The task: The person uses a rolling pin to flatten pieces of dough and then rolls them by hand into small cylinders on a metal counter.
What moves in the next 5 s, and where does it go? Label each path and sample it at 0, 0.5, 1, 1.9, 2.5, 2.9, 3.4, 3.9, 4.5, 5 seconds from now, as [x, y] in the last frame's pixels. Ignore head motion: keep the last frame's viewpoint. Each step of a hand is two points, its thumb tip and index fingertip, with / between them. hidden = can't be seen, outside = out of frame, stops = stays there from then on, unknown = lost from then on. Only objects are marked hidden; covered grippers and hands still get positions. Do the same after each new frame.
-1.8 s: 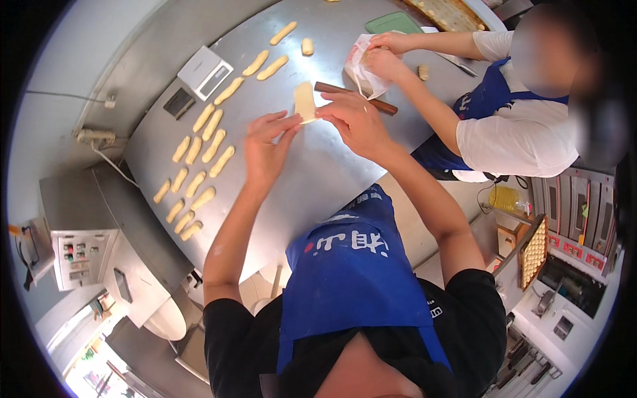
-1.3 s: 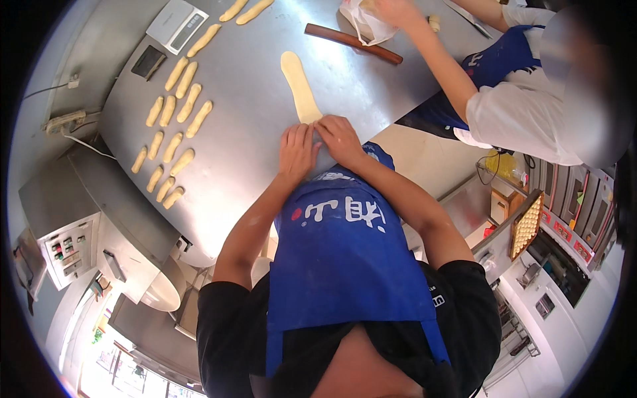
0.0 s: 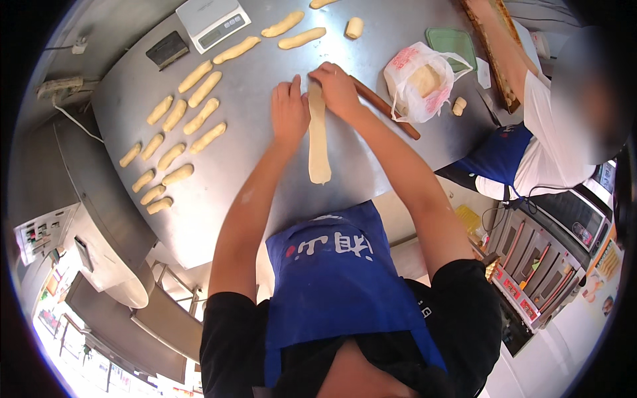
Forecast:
brown wooden rolling pin: [384, 106] [384, 106] [384, 106] [384, 106] [384, 106] [384, 106] [384, 106] [384, 106] [372, 112] [369, 127]
pale dough piece: [317, 134] [317, 140] [319, 143] [321, 156] [317, 169] [316, 173] [320, 200] [395, 21] [367, 38] [367, 38]
pale dough piece: [208, 137] [208, 137] [208, 137] [208, 137] [208, 137] [208, 137] [208, 137] [208, 137] [209, 137] [253, 136]
left hand: [305, 95]/[301, 78] [306, 101]/[307, 95] [311, 114]/[314, 97] [311, 135]/[309, 129] [303, 185]/[305, 173] [304, 186]/[306, 175] [280, 177]/[273, 166] [283, 176]/[275, 165] [225, 136]/[206, 125] [245, 107]/[252, 117]
right hand: [316, 83]/[311, 77] [318, 100]/[315, 94] [323, 114]/[319, 102] [328, 141]/[326, 135] [330, 185]/[331, 181] [319, 178]/[317, 157] [315, 202]/[310, 183] [396, 10]/[404, 8] [380, 134]/[390, 123] [368, 148]/[379, 145]

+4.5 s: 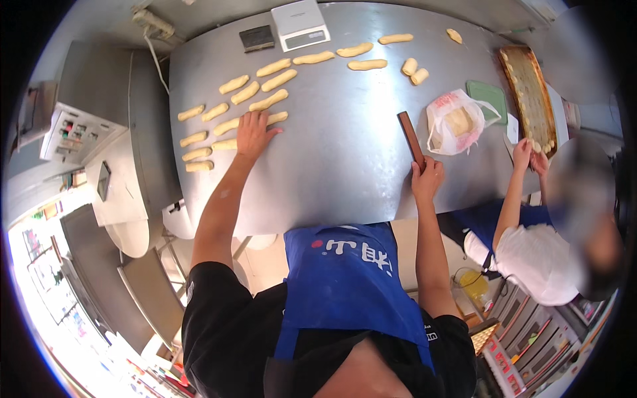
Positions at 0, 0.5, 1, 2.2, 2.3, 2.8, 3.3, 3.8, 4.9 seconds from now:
brown wooden rolling pin: [412, 142] [407, 154] [404, 154] [367, 128] [368, 127] [374, 109] [361, 155] [347, 194] [430, 144]
pale dough piece: [269, 120] [317, 118] [347, 160] [358, 151] [358, 153] [361, 148] [358, 153] [357, 159] [348, 174]
left hand: [280, 128]/[267, 112] [314, 97]/[316, 109] [350, 179]/[329, 148] [364, 100]/[352, 72] [365, 97]/[353, 69] [369, 83]/[361, 55] [340, 162]/[336, 144] [331, 172]/[328, 148] [351, 123]/[348, 120]
right hand: [415, 163]/[426, 155] [402, 174]/[413, 173] [401, 172]/[411, 171] [386, 105]/[404, 90] [386, 105]/[404, 90] [385, 104]/[399, 99] [369, 169]/[382, 159] [358, 185]/[375, 165] [364, 128]/[366, 124]

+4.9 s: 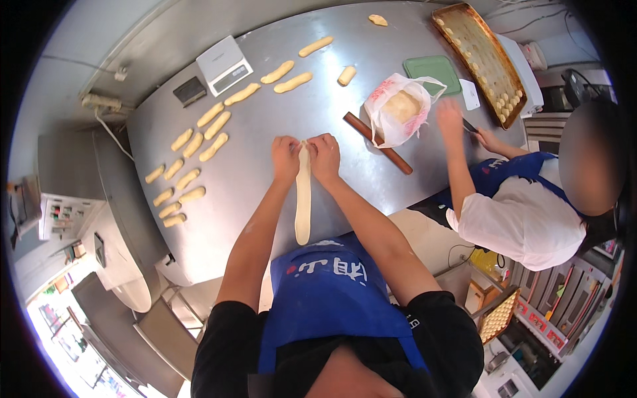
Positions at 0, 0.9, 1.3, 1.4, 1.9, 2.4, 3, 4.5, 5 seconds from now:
pale dough piece: [304, 194] [300, 181] [311, 172] [312, 171] [313, 170] [313, 174] [313, 178] [315, 190] [313, 195]
left hand: [299, 144]/[296, 142] [283, 167]/[290, 161] [305, 218]/[310, 207] [308, 224]/[310, 208] [306, 229]/[310, 212] [305, 144]/[302, 130] [310, 156]/[310, 142] [310, 168]/[308, 165] [306, 183]/[304, 178]
right hand: [311, 146]/[312, 141] [325, 169]/[324, 163] [327, 220]/[322, 207] [327, 224]/[323, 208] [327, 228]/[321, 215] [320, 142]/[316, 127] [322, 156]/[316, 145] [322, 174]/[323, 165] [322, 196]/[322, 189]

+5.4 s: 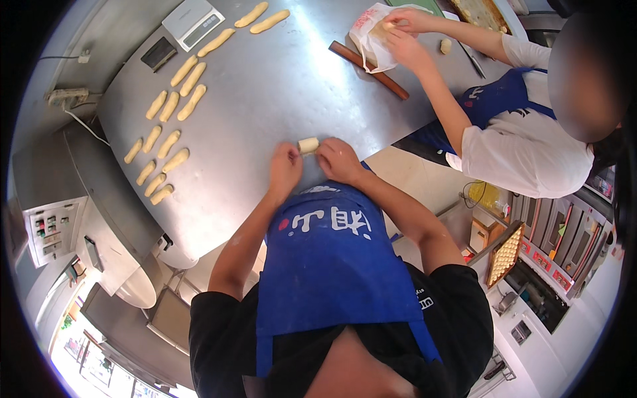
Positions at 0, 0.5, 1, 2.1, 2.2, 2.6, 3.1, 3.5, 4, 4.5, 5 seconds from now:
brown wooden rolling pin: [369, 71] [369, 71] [369, 71] [371, 77] [358, 74] [361, 76] [365, 81] [365, 81] [362, 76] [305, 120] [296, 69]
pale dough piece: [309, 145] [310, 157] [344, 135] [414, 71] stops
pale dough piece: [175, 160] [175, 160] [175, 160] [187, 148] [180, 160] [292, 110] [297, 121] [305, 115] [305, 114] [305, 125] [306, 109]
left hand: [299, 153]/[298, 150] [291, 164]/[286, 159] [263, 153]/[258, 143] [196, 146]/[189, 141] [185, 146]/[185, 147] [291, 106]/[280, 111] [305, 132]/[288, 123] [305, 127]/[286, 114] [326, 137]/[314, 110] [293, 125]/[284, 100] [292, 80]/[277, 70]
right hand: [318, 155]/[318, 151] [316, 161]/[317, 151] [340, 137]/[347, 119] [381, 104]/[387, 94] [372, 102]/[379, 91] [366, 99]/[376, 88] [298, 97]/[301, 93] [317, 103]/[318, 93] [368, 99]/[382, 87] [315, 117]/[327, 97] [316, 68]/[323, 56]

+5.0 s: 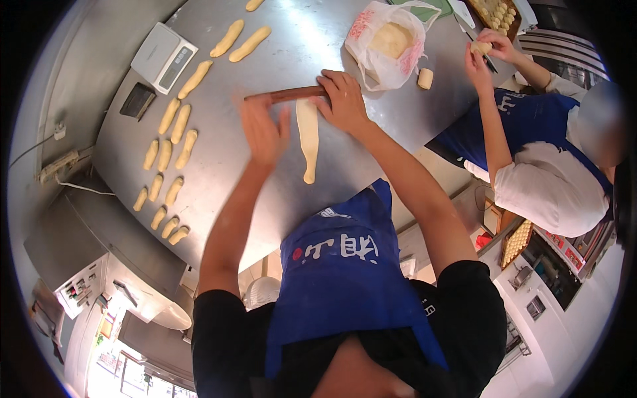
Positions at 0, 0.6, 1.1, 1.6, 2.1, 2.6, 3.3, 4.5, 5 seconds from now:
brown wooden rolling pin: [291, 95] [304, 125] [320, 163] [315, 179] [326, 195] [354, 97] stops
pale dough piece: [309, 139] [311, 133] [307, 133] [309, 132] [311, 144] [311, 147] [314, 194] [298, 135] [302, 141]
left hand: [288, 110]/[269, 103] [324, 180]/[313, 185] [300, 170]/[288, 147] [297, 153]/[280, 132] [292, 214]/[276, 200] [302, 104]/[295, 92] [295, 177]/[294, 168] [311, 191]/[307, 173] [285, 104]/[281, 94]
right hand: [313, 90]/[319, 75] [331, 126]/[337, 105] [324, 163]/[333, 137] [321, 158]/[330, 132] [350, 189]/[346, 179] [322, 104]/[324, 95] [330, 172]/[323, 167] [325, 187]/[315, 174] [294, 101]/[288, 93]

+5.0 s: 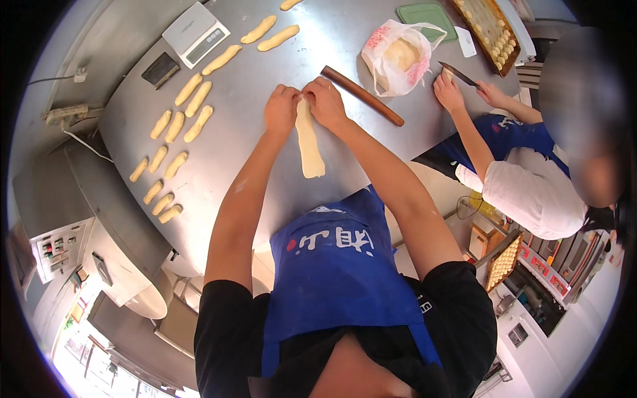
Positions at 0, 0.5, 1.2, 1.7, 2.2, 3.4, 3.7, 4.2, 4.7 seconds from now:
brown wooden rolling pin: [362, 96] [362, 96] [362, 96] [362, 96] [362, 96] [362, 96] [370, 108] [371, 104] [369, 102]
pale dough piece: [309, 137] [309, 142] [308, 150] [310, 155] [314, 166] [446, 119] [428, 125] stops
pale dough piece: [170, 213] [170, 213] [170, 213] [170, 213] [170, 213] [170, 213] [176, 219] [176, 204] [322, 149]
left hand: [299, 101]/[296, 91] [300, 117]/[297, 99] [299, 140]/[300, 135] [300, 155]/[298, 152] [306, 174]/[304, 173] [239, 193]/[237, 189] [192, 209]/[178, 204] [190, 194]/[184, 199] [336, 132]/[321, 132]
right hand: [308, 98]/[304, 90] [311, 115]/[306, 102] [317, 141]/[314, 137] [320, 157]/[322, 153] [326, 171]/[328, 168] [430, 114]/[444, 112] [391, 116]/[407, 103] [385, 116]/[397, 113] [381, 118]/[392, 119]

